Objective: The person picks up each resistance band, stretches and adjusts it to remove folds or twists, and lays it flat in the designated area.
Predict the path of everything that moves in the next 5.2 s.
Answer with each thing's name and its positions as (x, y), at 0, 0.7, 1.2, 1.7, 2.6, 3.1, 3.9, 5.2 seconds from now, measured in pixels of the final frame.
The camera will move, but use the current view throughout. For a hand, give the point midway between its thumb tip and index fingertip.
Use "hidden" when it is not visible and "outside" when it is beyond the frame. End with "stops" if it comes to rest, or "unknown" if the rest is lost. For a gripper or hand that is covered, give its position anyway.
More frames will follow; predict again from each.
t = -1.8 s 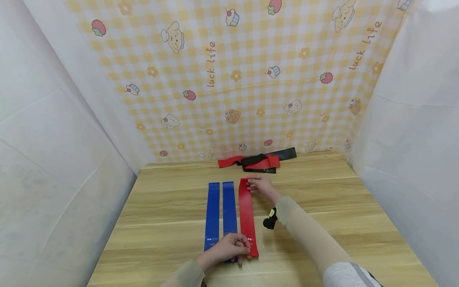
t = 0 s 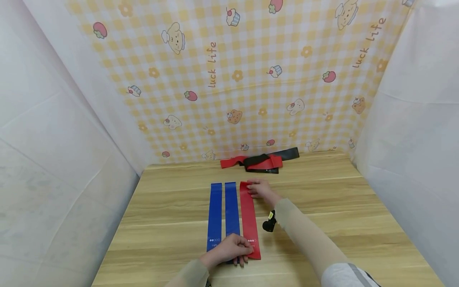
red resistance band: (267, 163) (267, 163) (267, 163) (267, 163) (267, 163) (267, 163) (258, 165) (253, 164)
left hand: (251, 255) (252, 256) (251, 256) (251, 255) (251, 224) (248, 204) (240, 178) (241, 166)
right hand: (246, 185) (247, 184) (248, 183) (250, 182) (265, 172) (265, 169) (245, 180) (254, 167)

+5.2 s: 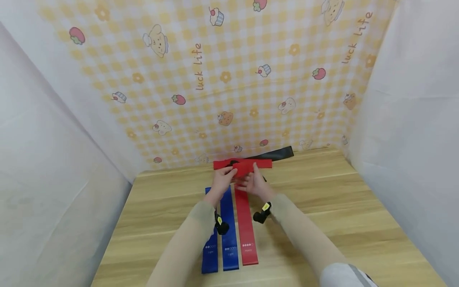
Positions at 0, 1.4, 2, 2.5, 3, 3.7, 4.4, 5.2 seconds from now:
red resistance band: (246, 167) (255, 161) (258, 172) (258, 188) (254, 197) (250, 208) (246, 211) (247, 216)
left hand: (233, 169) (233, 175) (227, 186) (224, 199) (215, 206) (208, 207) (206, 211) (205, 213)
right hand: (247, 169) (277, 144) (290, 159) (294, 175) (290, 187) (279, 197) (280, 204) (279, 211)

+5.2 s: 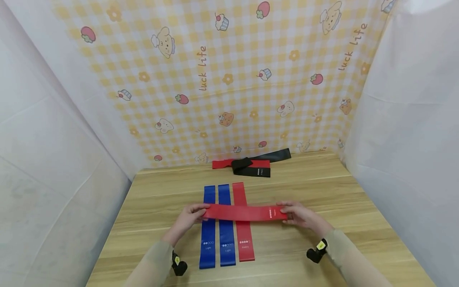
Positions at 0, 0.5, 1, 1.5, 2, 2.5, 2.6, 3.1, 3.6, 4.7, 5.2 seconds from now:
left hand: (204, 210) (200, 203) (198, 208) (198, 202) (200, 200) (202, 195) (203, 193) (207, 190) (213, 184) (226, 176) (234, 174)
right hand: (276, 209) (275, 216) (272, 222) (272, 226) (273, 235) (273, 240) (272, 241) (271, 244) (271, 247) (269, 250) (267, 249)

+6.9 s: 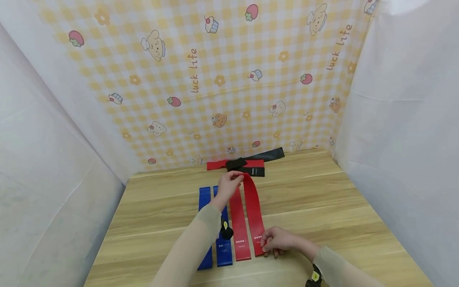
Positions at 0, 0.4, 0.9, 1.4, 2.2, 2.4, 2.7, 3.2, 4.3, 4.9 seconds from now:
left hand: (241, 175) (241, 177) (241, 180) (243, 187) (245, 194) (245, 195) (248, 197) (248, 196) (240, 194) (241, 194)
right hand: (260, 251) (260, 252) (259, 252) (260, 253) (261, 254) (260, 254) (260, 254) (260, 253) (258, 181) (256, 175)

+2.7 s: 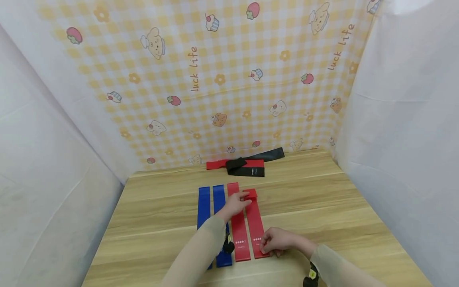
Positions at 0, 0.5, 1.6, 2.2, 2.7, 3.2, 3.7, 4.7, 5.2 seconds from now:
left hand: (248, 197) (248, 196) (240, 194) (241, 194) (240, 192) (231, 183) (224, 179) (226, 183) (224, 184)
right hand: (260, 254) (260, 254) (258, 181) (256, 176) (244, 179) (234, 185) (232, 181) (227, 171) (234, 165)

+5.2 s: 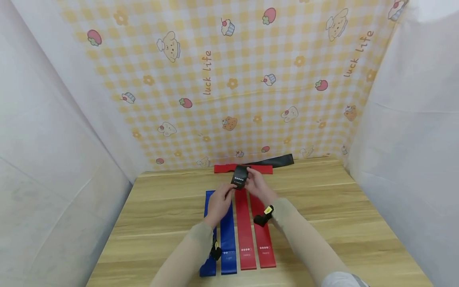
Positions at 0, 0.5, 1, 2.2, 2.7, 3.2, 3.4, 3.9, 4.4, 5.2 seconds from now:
black resistance band: (240, 175) (246, 174) (251, 177) (259, 189) (261, 196) (262, 196) (262, 196) (262, 197) (263, 199) (269, 205)
left hand: (233, 189) (236, 193) (239, 198) (243, 219) (248, 229) (252, 232) (251, 231) (252, 229) (253, 227) (271, 242)
right hand: (243, 169) (252, 166) (259, 165) (267, 168) (269, 171) stops

